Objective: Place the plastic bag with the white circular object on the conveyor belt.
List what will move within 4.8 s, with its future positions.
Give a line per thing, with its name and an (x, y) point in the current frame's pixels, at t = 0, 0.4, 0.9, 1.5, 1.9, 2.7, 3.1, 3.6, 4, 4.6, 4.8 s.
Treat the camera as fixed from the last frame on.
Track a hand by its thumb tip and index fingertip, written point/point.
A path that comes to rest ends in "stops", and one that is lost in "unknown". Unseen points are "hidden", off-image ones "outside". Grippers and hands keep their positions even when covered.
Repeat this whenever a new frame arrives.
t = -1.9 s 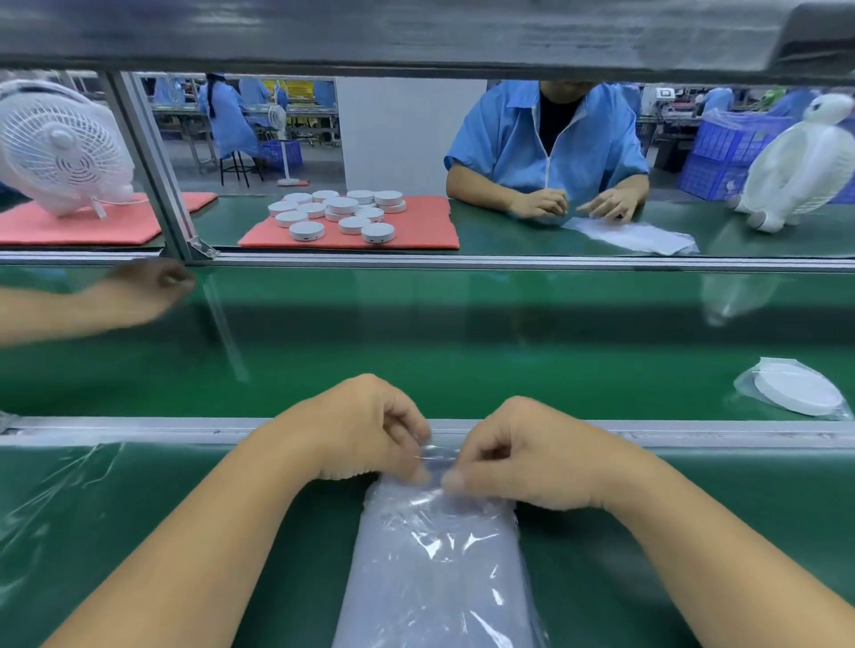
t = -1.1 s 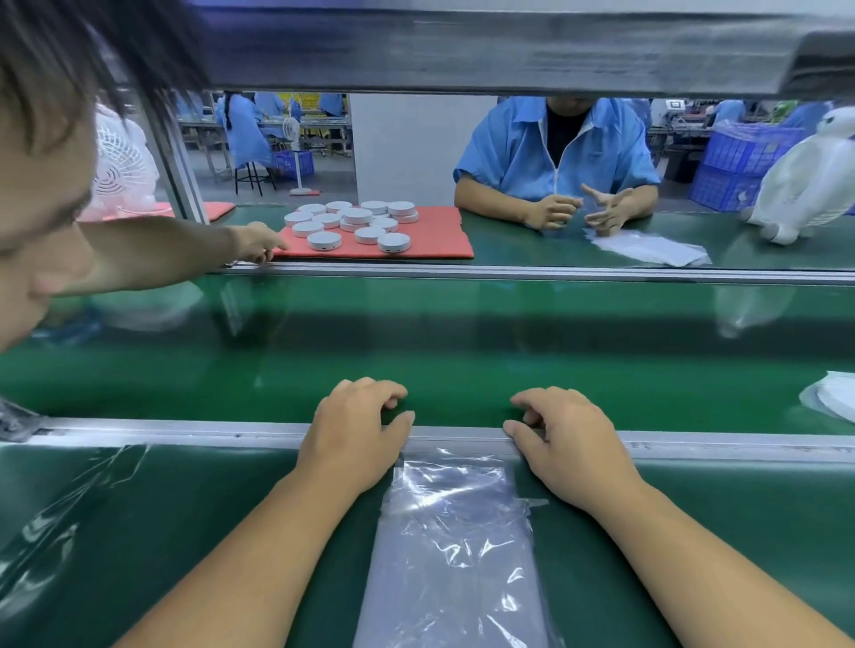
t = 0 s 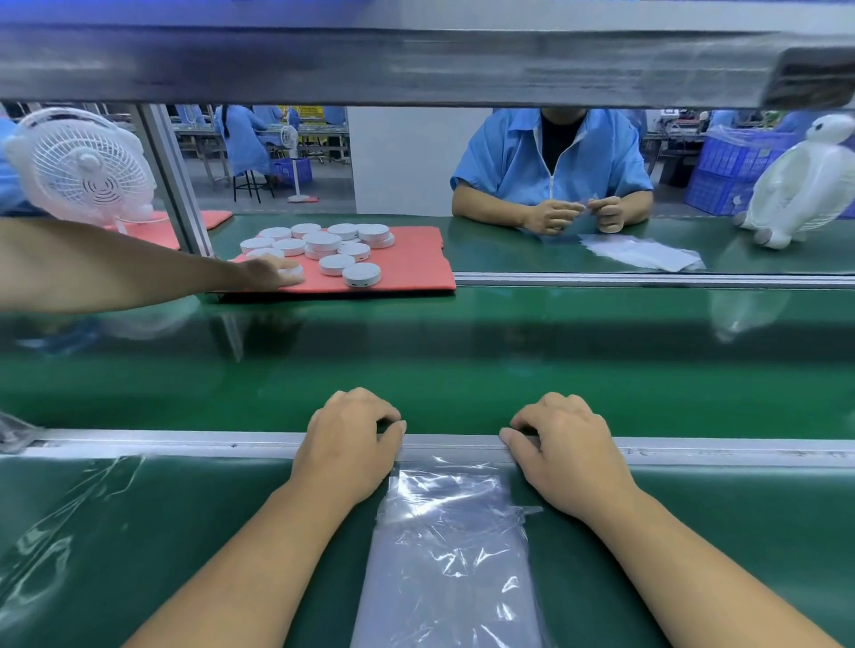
white round disc: (290, 273) (290, 273) (290, 273) (251, 505) (475, 402) (502, 385) (496, 402) (500, 398) (533, 350) (508, 366) (499, 370)
clear plastic bag: hidden hidden hidden hidden hidden (453, 475) (447, 457) (452, 431) (444, 416) (473, 437) (466, 426)
left hand: (395, 415)/(396, 428) (396, 414)/(400, 421) (396, 419)/(403, 434) (278, 551)/(258, 470) (511, 456)/(481, 355) (437, 444)/(424, 470) (434, 405)/(411, 441) (431, 399)/(426, 425) (445, 401)/(425, 391) (487, 413)/(470, 396) (463, 385)/(465, 383)
right hand: (503, 425)/(513, 428) (504, 424)/(513, 429) (504, 424)/(512, 427) (496, 425)/(502, 430) (469, 411)/(474, 406) (510, 380)/(496, 383) (510, 394)/(482, 390) (508, 390)/(492, 391) (541, 349)/(531, 343) (515, 362)/(503, 335) (504, 360)/(508, 323)

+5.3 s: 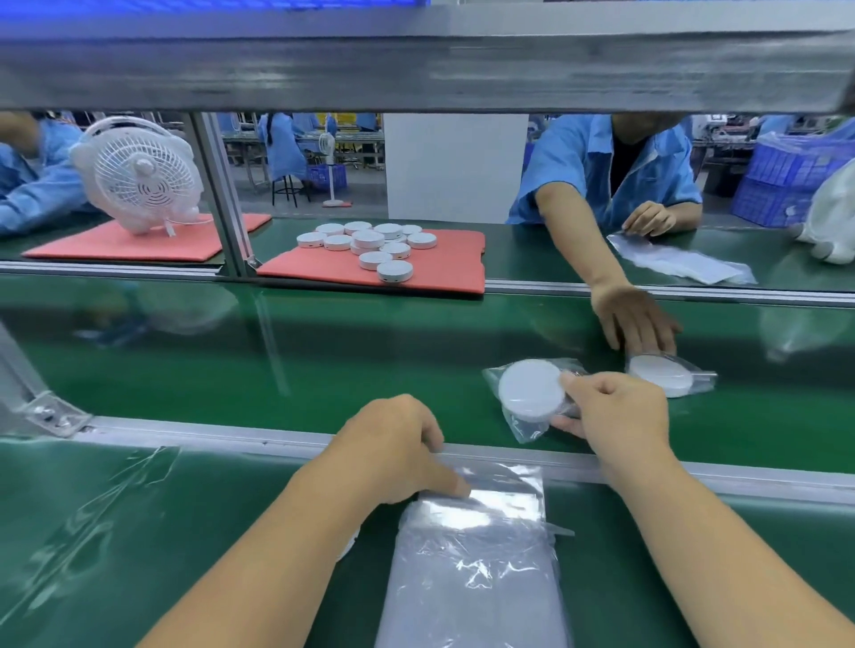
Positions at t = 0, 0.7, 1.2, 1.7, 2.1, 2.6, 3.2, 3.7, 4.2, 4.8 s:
white round disc: (532, 389) (568, 392) outside stops
white round disc: (349, 541) (349, 541) (349, 541) (288, 541) (389, 447) (538, 344) (524, 362) (480, 399) (578, 398) (665, 404)
clear plastic bag: (532, 398) (560, 391) outside stops
clear plastic bag: (488, 497) (479, 496) (421, 397) (381, 390) (377, 366) (472, 414) (467, 430) (477, 420) (574, 401) (662, 405)
left hand: (475, 486)/(443, 458) (449, 458)/(446, 476) (394, 383)/(378, 383) (369, 358)/(369, 364) (371, 355)/(375, 360) (457, 405)/(459, 385) (467, 407)/(468, 378) (466, 350)/(468, 352) (478, 523)/(454, 491) (466, 485)/(443, 501)
right hand: (563, 375)/(561, 399) (544, 371)/(543, 365) (420, 410)/(453, 446) (255, 586)/(311, 503) (385, 458)/(384, 408) (538, 335)/(550, 319) (520, 352)/(531, 329) (481, 368)/(471, 356) (592, 386)/(602, 390) (464, 426)/(472, 466)

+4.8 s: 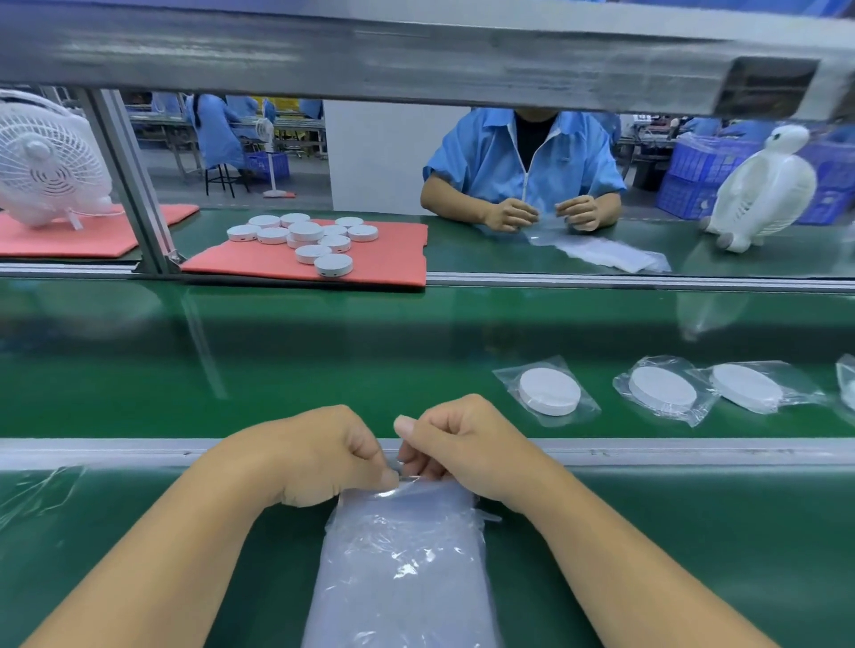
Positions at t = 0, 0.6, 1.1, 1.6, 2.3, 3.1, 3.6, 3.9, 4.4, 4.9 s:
clear plastic bag: (425, 497) (401, 493) (404, 470) (420, 432) (397, 436) stops
left hand: (399, 478)/(377, 497) (384, 467)/(381, 489) (388, 494)/(378, 479) (408, 425)/(394, 442) (374, 397)/(376, 411) (369, 394)/(376, 408) (372, 398)/(376, 418) (372, 396)/(375, 415) (373, 395)/(377, 409) (373, 397)/(379, 405)
right hand: (395, 420)/(405, 460) (391, 424)/(406, 473) (409, 449)/(412, 454) (448, 389)/(445, 390) (432, 408)/(436, 397) (434, 407)/(434, 415) stops

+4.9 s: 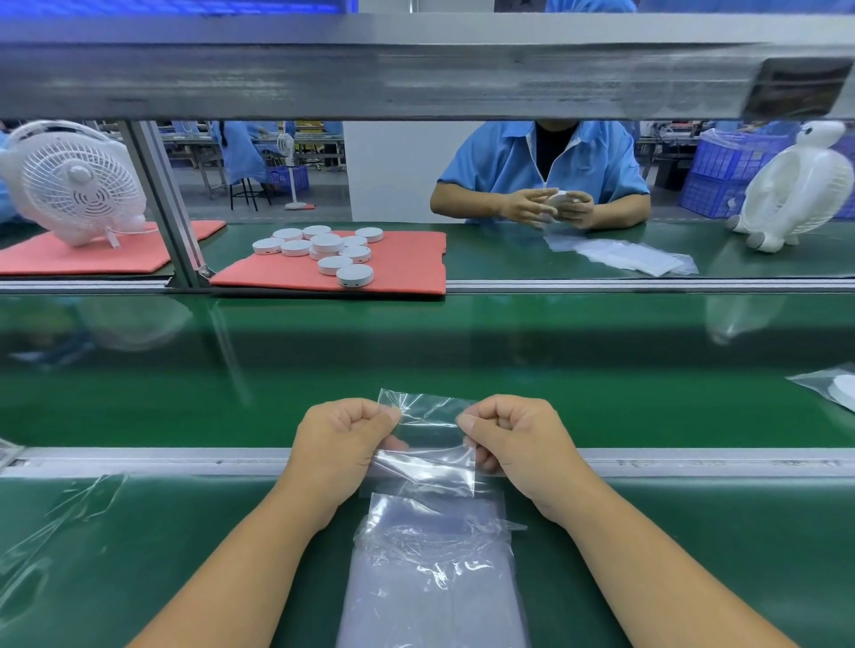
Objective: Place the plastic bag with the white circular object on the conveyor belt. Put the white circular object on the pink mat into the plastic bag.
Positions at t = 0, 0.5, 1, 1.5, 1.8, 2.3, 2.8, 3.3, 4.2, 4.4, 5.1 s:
clear plastic bag: (425, 444) (425, 444) (424, 443) (425, 444) (426, 444) (425, 443) (426, 443) (425, 443) (395, 421) (382, 414) (359, 386)
left hand: (398, 406)/(404, 415) (399, 405)/(406, 417) (398, 406)/(406, 418) (398, 406)/(405, 417) (398, 406)/(405, 417) (398, 406)/(405, 415) (398, 406)/(405, 417) (398, 406)/(405, 417) (369, 385)/(372, 405) (353, 377)/(358, 396) (333, 363)/(341, 375)
right hand: (460, 419)/(460, 430) (461, 419)/(460, 429) (460, 419)/(459, 430) (461, 418)/(459, 430) (461, 419)/(461, 430) (460, 420)/(460, 430) (462, 419)/(460, 429) (462, 419)/(459, 430) (437, 396)/(436, 408) (413, 345)/(417, 355) (416, 277)/(415, 279)

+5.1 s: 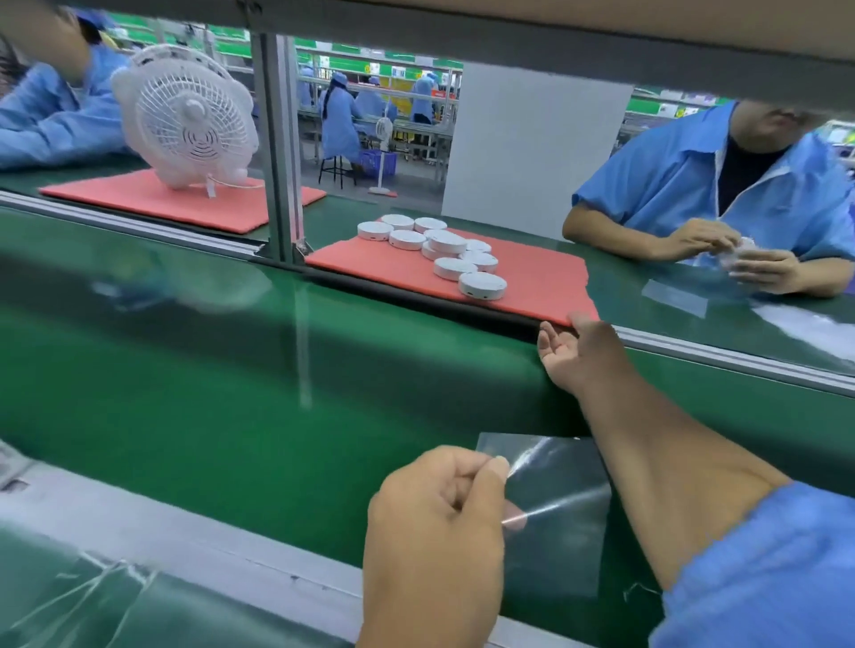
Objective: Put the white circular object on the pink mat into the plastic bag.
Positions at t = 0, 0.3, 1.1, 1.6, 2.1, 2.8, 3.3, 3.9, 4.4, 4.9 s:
white round disc: (482, 285) (482, 285) (482, 285) (482, 285) (482, 285) outside outside hidden outside outside
clear plastic bag: (545, 512) (566, 525) (566, 550) (621, 595) outside outside outside hidden outside outside
pink foam mat: (461, 270) (510, 321) (745, 517) outside outside outside outside outside hidden hidden
left hand: (497, 452)/(511, 480) (492, 454)/(516, 465) (499, 465)/(494, 493) (542, 452)/(510, 516) outside (582, 549)/(570, 595) outside unknown
right hand: (571, 314)/(565, 314) (622, 405)/(632, 394) outside outside outside outside unknown

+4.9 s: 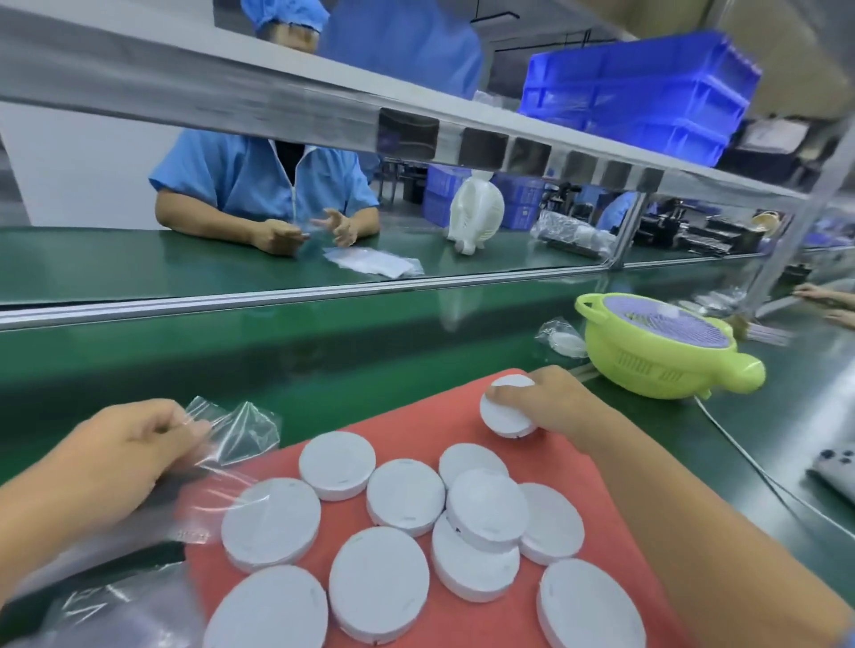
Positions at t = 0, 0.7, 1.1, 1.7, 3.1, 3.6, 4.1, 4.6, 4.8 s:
white round disc: (512, 405) (211, 380) (212, 378) (199, 384) (226, 405) hidden hidden hidden hidden
white round disc: (271, 522) (271, 522) (271, 522) (271, 522) (271, 522) (232, 434) (187, 452) (209, 383) (212, 377)
clear plastic bag: (224, 461) (115, 459) (112, 474) (106, 478) (178, 402) (178, 402) hidden hidden hidden
clear plastic bag: hidden hidden hidden (108, 640) (92, 639) (91, 541) (104, 470) (123, 482) (130, 469)
pink foam mat: (448, 528) (287, 506) stops
left hand: (208, 417)/(190, 451) (146, 449)/(136, 439) (123, 434)/(136, 429) (118, 410)/(154, 412) (102, 617)/(100, 602) (73, 498)/(60, 515) (109, 442)/(130, 470) (134, 474)/(129, 473) (120, 457)/(134, 465)
right hand: (487, 390)/(508, 402) (178, 370)/(194, 367) (185, 367)/(188, 356) (182, 371)/(177, 354) (227, 506)/(249, 469) (196, 438)/(219, 429) (169, 442)/(179, 438) (199, 361)/(210, 356) (201, 355)/(214, 350)

